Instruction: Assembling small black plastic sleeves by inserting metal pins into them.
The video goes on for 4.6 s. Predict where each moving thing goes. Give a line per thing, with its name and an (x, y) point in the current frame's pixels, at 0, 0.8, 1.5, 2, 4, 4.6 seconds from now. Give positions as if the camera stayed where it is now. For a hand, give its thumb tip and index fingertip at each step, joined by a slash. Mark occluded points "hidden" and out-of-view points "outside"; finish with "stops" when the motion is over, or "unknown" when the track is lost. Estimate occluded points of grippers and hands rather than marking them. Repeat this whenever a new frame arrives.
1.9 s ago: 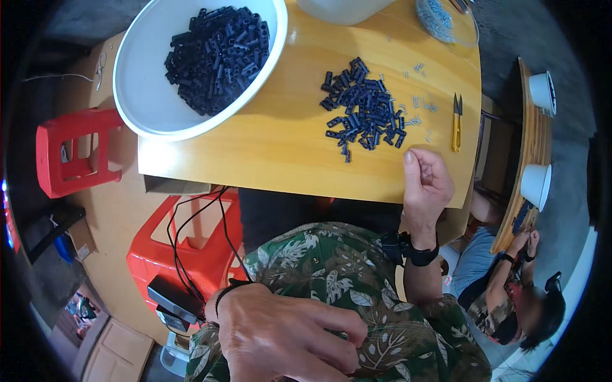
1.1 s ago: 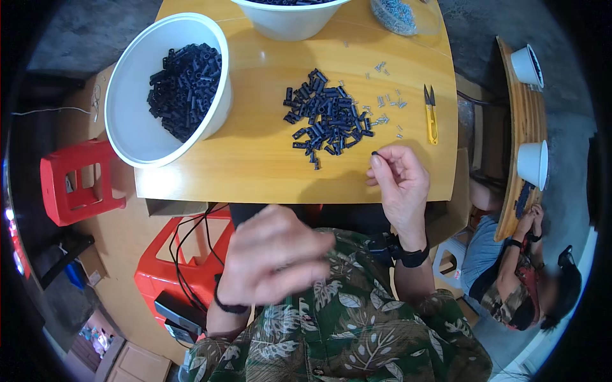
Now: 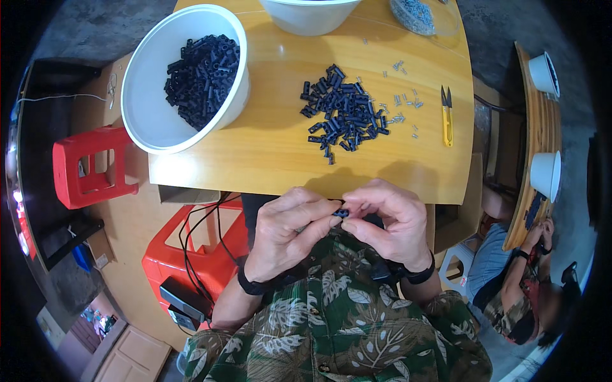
black plastic sleeve: (340, 213) (344, 211) (331, 204) (328, 198) (341, 212) (327, 208)
small metal spring pin: (415, 135) (415, 135) (415, 135) (412, 135) (345, 213) (330, 207)
left hand: (333, 223)/(335, 207) (317, 214)/(327, 199) (330, 211)/(326, 201) (323, 203)/(323, 197) (328, 221)/(333, 207) (322, 215)/(324, 206)
right hand: (346, 221)/(345, 203) (349, 214)/(350, 205) (362, 195)/(366, 185) (415, 140)/(417, 137) (354, 214)/(355, 188) (345, 197)/(348, 191)

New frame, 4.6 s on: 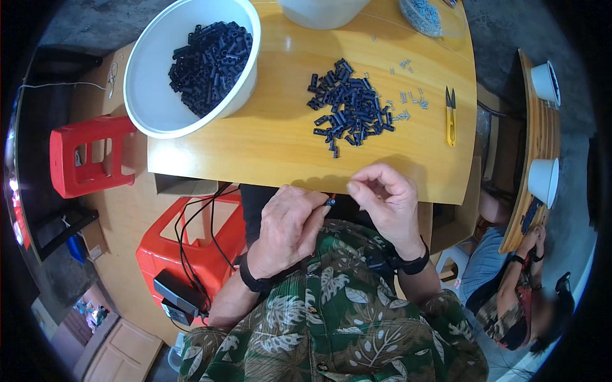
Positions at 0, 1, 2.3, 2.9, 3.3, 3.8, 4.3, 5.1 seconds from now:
black plastic sleeve: (329, 202) (335, 201) (342, 210) stops
black plastic plunger insert: (336, 153) (355, 192) (350, 212) (355, 214) (353, 215) stops
left hand: (323, 209)/(326, 200) (328, 208)/(329, 199) (332, 216)/(338, 207) (339, 223)/(342, 208) stops
right hand: (347, 192)/(350, 186) (363, 193)/(361, 188) (357, 213)/(357, 207) (362, 216)/(360, 208) (361, 216)/(359, 209) (354, 216)/(352, 209) (363, 206)/(356, 205) (356, 212)/(345, 202)

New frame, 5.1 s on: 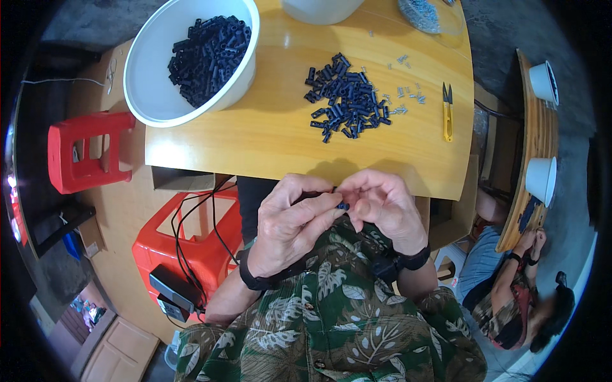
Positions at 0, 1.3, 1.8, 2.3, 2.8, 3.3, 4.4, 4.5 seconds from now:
black plastic sleeve: (341, 205) hidden (288, 182) hidden hidden hidden hidden hidden
left hand: (334, 215)/(337, 199) (334, 222)/(341, 206) (285, 192)/(280, 177) (156, 198)/(157, 184) (282, 175)/(282, 164) (305, 138)/(314, 123) (307, 145)/(311, 136) (307, 149)/(311, 139)
right hand: (353, 204)/(343, 194) (337, 222)/(324, 207) (368, 151)/(368, 145) (376, 151)/(375, 147) (367, 150)/(367, 148) (363, 153)/(364, 149) stops

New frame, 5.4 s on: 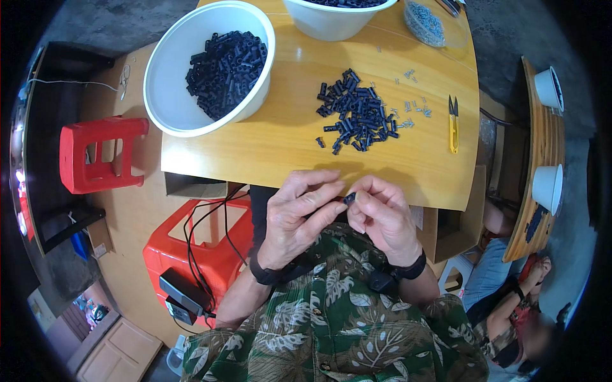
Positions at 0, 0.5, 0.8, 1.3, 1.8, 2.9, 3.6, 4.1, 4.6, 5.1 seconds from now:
black plastic sleeve: (349, 199) (343, 206) (349, 204) (360, 201) (348, 198) (341, 185) stops
bunch of small metal spring pins: (413, 113) (413, 113) (413, 113) (413, 113) (413, 113) hidden hidden hidden (415, 145) (415, 145)
left hand: (339, 209)/(340, 185) (342, 214)/(345, 193) (338, 209)/(342, 195) (342, 218)/(340, 202) (342, 207)/(342, 194) (335, 193)/(332, 185) stops
right hand: (363, 193)/(354, 198) (353, 198)/(347, 205) (345, 204)/(349, 197) (370, 195)/(361, 193) (354, 199)/(354, 192) (394, 161)/(407, 120) unknown

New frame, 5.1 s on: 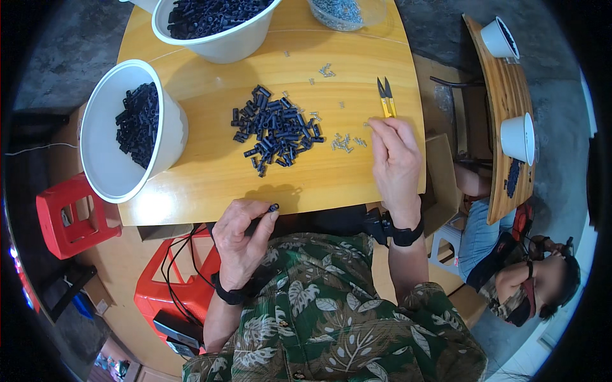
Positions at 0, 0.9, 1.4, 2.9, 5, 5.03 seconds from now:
black plastic sleeve: (274, 207) (281, 224) (288, 233) (294, 231) (264, 209) (264, 208)
small metal spring pin: (366, 124) (330, 205) (296, 233) (293, 233) (267, 207) (268, 206)
left hand: (272, 213)/(267, 207) (282, 230)/(275, 223) (286, 240)/(280, 231) (286, 240)/(286, 231) (264, 213)/(258, 208) (265, 213)/(259, 208)
right hand: (376, 133)/(376, 122) (335, 206)/(330, 199) (306, 230)/(302, 221) (307, 231)/(301, 223) (485, 350)/(487, 373) (479, 352)/(491, 372)

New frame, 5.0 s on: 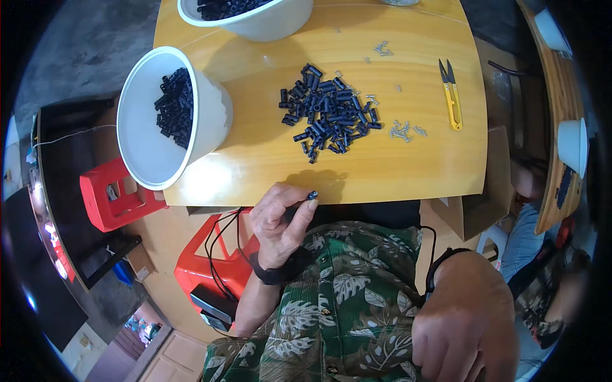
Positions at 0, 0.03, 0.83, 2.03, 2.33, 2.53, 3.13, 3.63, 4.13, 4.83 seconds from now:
black plastic sleeve: (312, 196) (312, 195) (313, 198) (317, 204) (325, 214) (333, 222) (339, 230) (343, 235) stops
small metal spring pin: (316, 194) (316, 194) (316, 197) (321, 203) (330, 213) (337, 221) (344, 230) (347, 237) stops
black plastic plunger insert: hidden hidden hidden hidden (367, 199) (366, 210) (357, 228) (345, 219) (360, 215) (350, 236)
left hand: (312, 200)/(305, 195) (313, 200)/(306, 195) (315, 202)/(306, 198) (319, 208)/(310, 201) (325, 220)/(317, 210) (332, 227)/(325, 216) (336, 235)/(329, 226) (343, 242)/(337, 234) stops

